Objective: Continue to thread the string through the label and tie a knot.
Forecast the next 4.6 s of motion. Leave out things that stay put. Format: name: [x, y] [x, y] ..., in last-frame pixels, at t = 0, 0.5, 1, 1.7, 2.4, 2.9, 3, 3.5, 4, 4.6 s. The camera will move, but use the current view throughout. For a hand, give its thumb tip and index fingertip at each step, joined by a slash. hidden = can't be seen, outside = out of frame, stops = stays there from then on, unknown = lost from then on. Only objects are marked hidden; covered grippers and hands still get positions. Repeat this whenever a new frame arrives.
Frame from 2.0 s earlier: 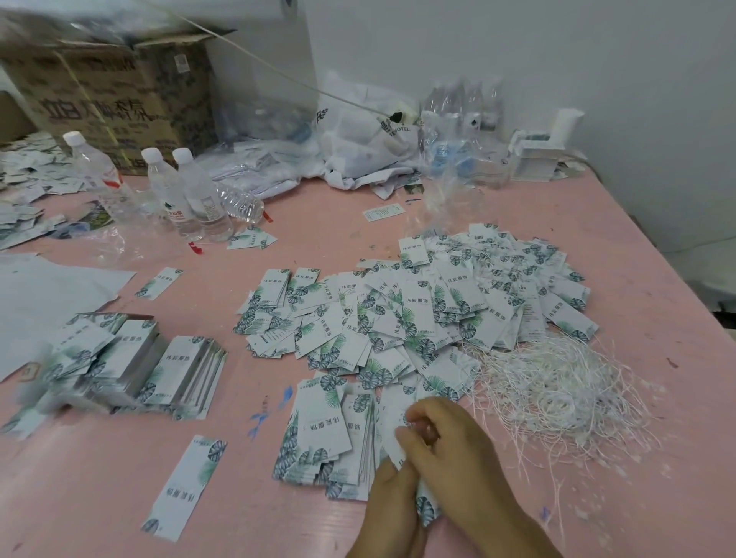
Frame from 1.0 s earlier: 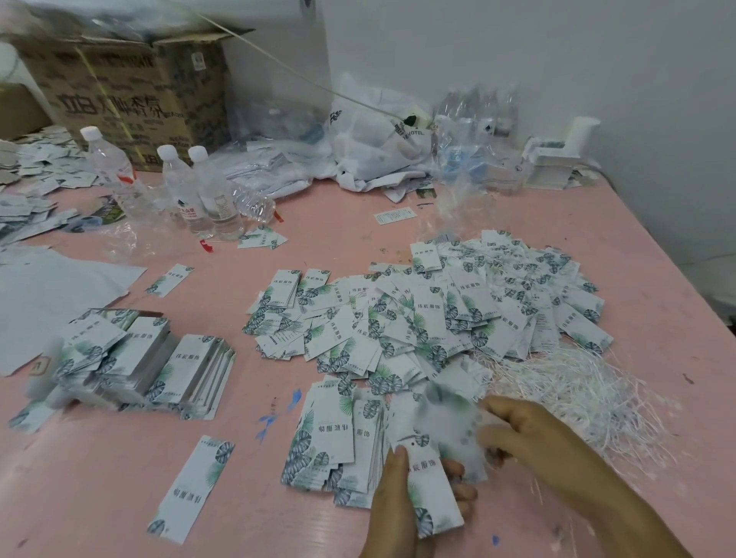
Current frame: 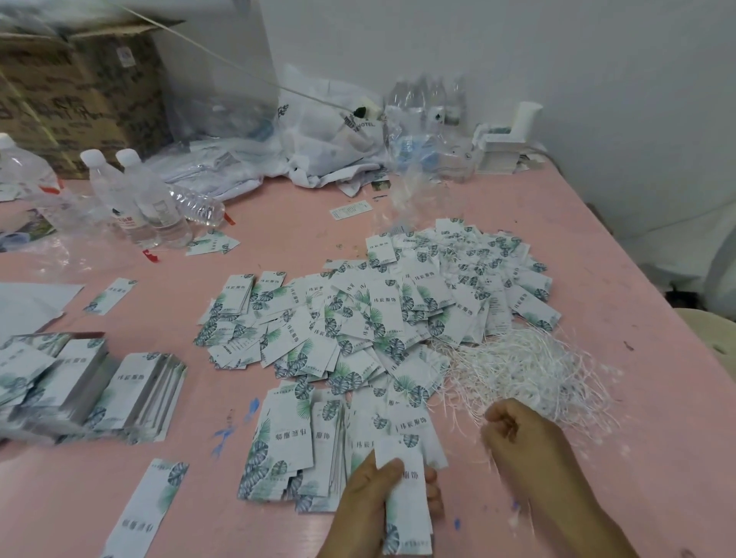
leaf-print label set: [405, 495] [404, 493] [403, 492] [404, 509] [401, 501] [403, 503] [401, 503] [387, 501] [393, 503] [391, 507]
white tag string: hidden hidden [519, 454] [448, 444] [427, 460] [427, 462] [425, 461] [476, 424] [396, 446] [416, 452]
left hand: [422, 473]/[425, 457] [410, 469]/[419, 444] [410, 467]/[423, 450] [422, 491]/[413, 450] [427, 466]/[405, 448] [437, 481]/[409, 450] [431, 474]/[405, 448] [397, 459]/[381, 441] [416, 467]/[395, 447] [386, 483]/[402, 451]
right hand: [483, 435]/[481, 425] [466, 417]/[471, 432] [494, 409]/[492, 390] [445, 441]/[435, 419] [421, 450]/[424, 433] [420, 453]/[424, 438] [419, 451]/[424, 432] [530, 388]/[522, 372] [403, 451]/[383, 438] [418, 458]/[418, 459]

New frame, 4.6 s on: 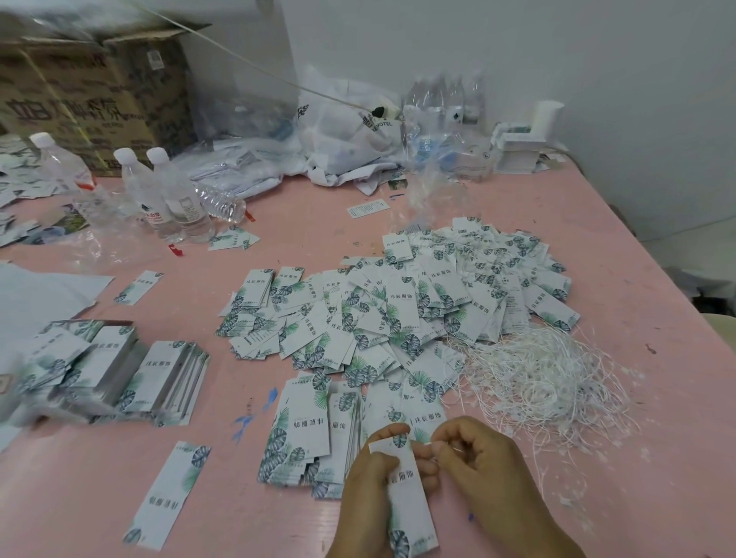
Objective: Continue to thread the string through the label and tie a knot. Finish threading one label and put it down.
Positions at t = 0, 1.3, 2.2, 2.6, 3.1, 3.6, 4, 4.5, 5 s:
leaf-print label set: [405, 497] [418, 485] [415, 484] [412, 475] [403, 482] [405, 486] [400, 485] [407, 487] [420, 472]
white tag string: [430, 444] [448, 450] [416, 445] [458, 441] [412, 439] [410, 445] hidden hidden hidden
left hand: [400, 474]/[416, 443] [418, 478]/[435, 443] [427, 461]/[416, 445] [405, 445]/[392, 437] [411, 446]/[406, 436] [408, 433]/[399, 440] [394, 430]/[404, 447] [399, 441]/[416, 448] [428, 468]/[430, 447]
right hand: [432, 450]/[432, 450] [426, 449]/[425, 443] [423, 458]/[425, 462] [466, 435]/[457, 431] [416, 440]/[410, 433] [412, 452]/[415, 452] [403, 457]/[405, 465] [417, 460]/[419, 465] [420, 456]/[423, 461]

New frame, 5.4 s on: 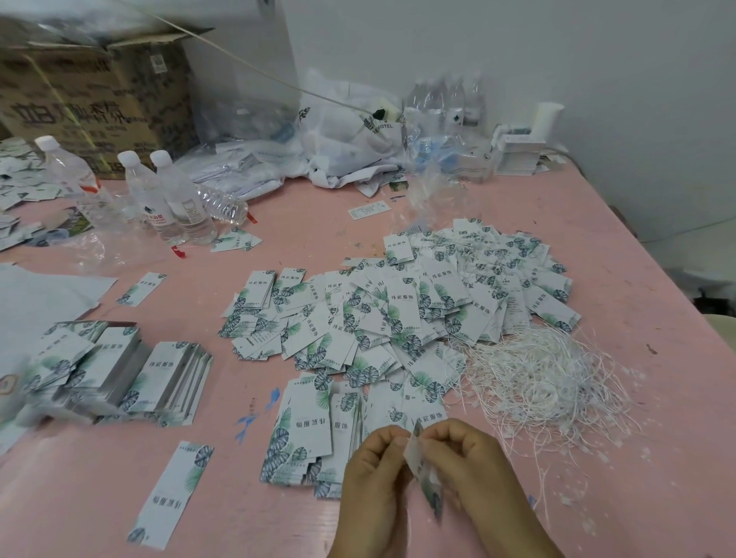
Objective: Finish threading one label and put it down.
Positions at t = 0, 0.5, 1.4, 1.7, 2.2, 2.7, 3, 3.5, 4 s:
leaf-print label set: [422, 469] [432, 462] [446, 467] [441, 470] [438, 475] [439, 475] [438, 471] [433, 475] [444, 444]
white tag string: hidden [426, 432] [426, 436] [431, 436] [430, 440] [430, 438] [429, 435] [404, 433] [414, 440]
left hand: [423, 442]/[415, 445] [361, 417]/[370, 421] [425, 444]/[426, 436] [427, 444]/[430, 443] [425, 447]/[431, 450] [430, 448]/[432, 449] [433, 445]/[430, 446] [413, 419]/[412, 423] [434, 450]/[421, 447]
right hand: [419, 446]/[414, 448] [482, 433]/[473, 422] [441, 433]/[426, 427] [438, 435]/[430, 419] [434, 436]/[426, 424] [432, 441]/[423, 431] [426, 442]/[426, 432] [423, 482]/[405, 447] [432, 452]/[422, 428]

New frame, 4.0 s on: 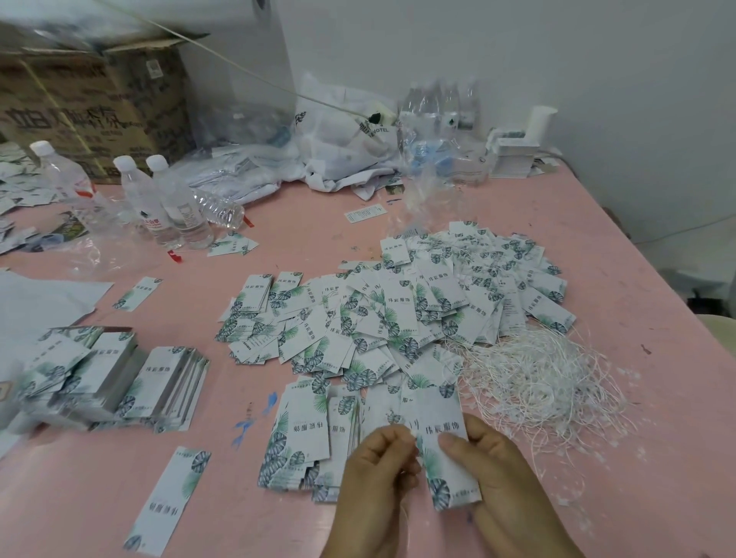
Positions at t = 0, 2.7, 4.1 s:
leaf-print label set: [442, 446] [416, 280] [416, 280]
leaf-print label set: hidden [420, 410] [395, 458]
left hand: [432, 453]/[419, 449] [417, 471]/[415, 446] [392, 453]/[396, 430]
right hand: [429, 455]/[419, 431] [428, 421]/[417, 405] [434, 456]/[442, 423]

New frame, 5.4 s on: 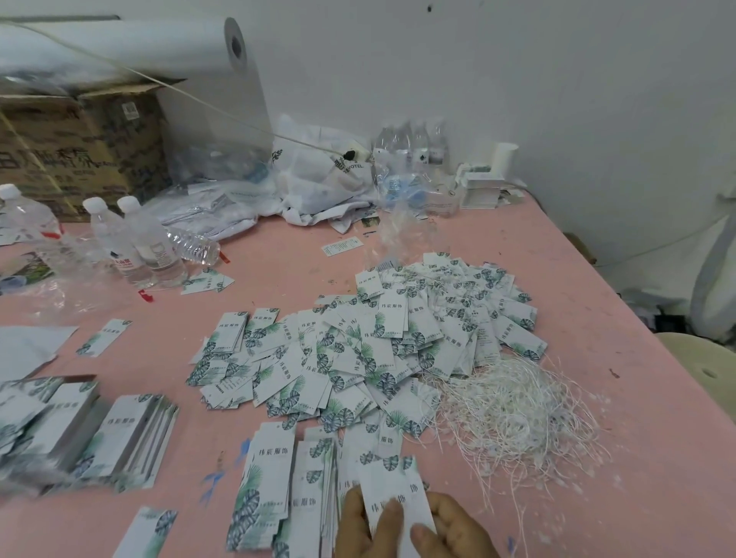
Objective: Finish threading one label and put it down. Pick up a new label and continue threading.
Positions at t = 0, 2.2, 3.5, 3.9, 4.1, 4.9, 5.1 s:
leaf-print label set: [397, 504] hidden hidden hidden hidden [401, 519] [397, 519]

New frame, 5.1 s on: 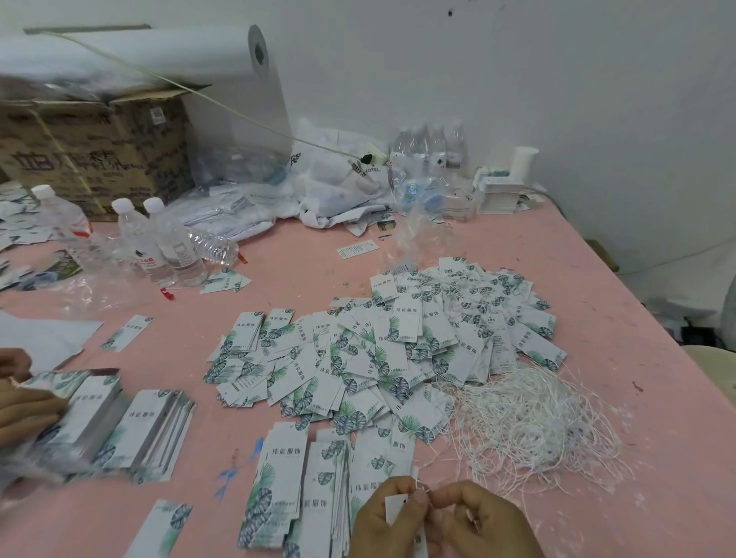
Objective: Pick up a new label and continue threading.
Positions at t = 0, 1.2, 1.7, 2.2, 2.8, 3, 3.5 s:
white tag string: [423, 488] hidden hidden hidden [430, 482] [439, 484] [463, 489]
left hand: [411, 503]/[416, 513] [523, 510]/[532, 516] [413, 499]/[399, 484] [422, 503]/[410, 487] [431, 513]/[422, 499] [436, 517]/[412, 493] [411, 494]/[390, 473]

